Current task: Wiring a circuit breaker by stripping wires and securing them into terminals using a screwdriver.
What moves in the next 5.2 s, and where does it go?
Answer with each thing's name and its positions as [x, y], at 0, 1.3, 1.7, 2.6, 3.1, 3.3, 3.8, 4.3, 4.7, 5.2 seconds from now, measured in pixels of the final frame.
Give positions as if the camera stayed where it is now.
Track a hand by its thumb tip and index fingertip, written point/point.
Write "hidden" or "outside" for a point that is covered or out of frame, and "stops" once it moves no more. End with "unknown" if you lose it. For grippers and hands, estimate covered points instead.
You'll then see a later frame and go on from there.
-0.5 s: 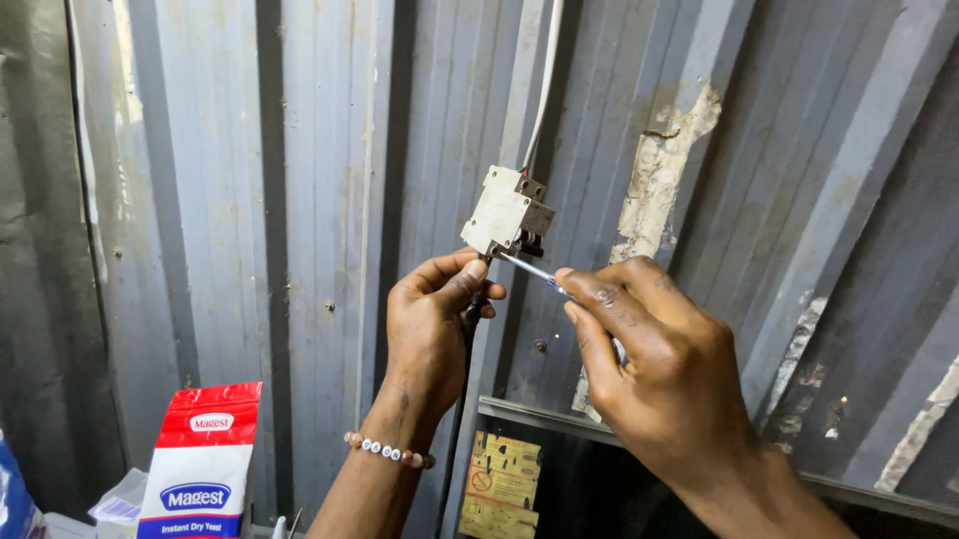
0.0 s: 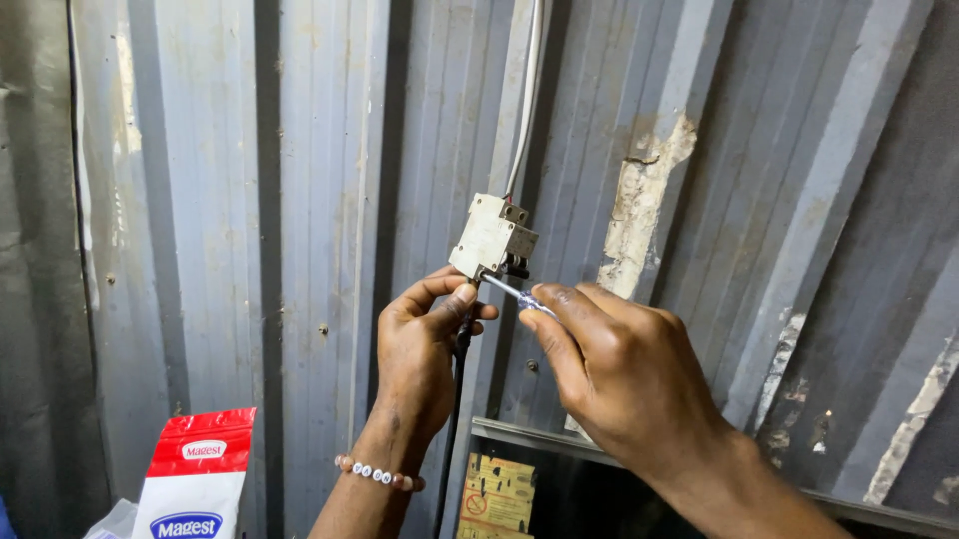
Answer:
screwdriver with clear purple handle: [533, 304] [542, 296] [537, 293] [537, 297] [536, 300] [541, 299] [536, 306] [558, 306] stops
left hand: [473, 290]/[471, 289] [471, 291]/[470, 293] [472, 294]/[472, 294] [471, 292]/[472, 294] [464, 291]/[464, 291] [441, 271]/[452, 290] [463, 264]/[490, 261] [466, 264]/[483, 263] [470, 265]/[480, 271] [468, 262]/[482, 260]
right hand: [534, 317]/[532, 293] [519, 322]/[561, 284] [527, 320]/[553, 295] [516, 310]/[561, 310] [527, 314]/[556, 300] [531, 314]/[556, 292] [527, 325]/[541, 296] [554, 299]/[553, 327] [539, 329]/[556, 303] [553, 301]/[548, 324]

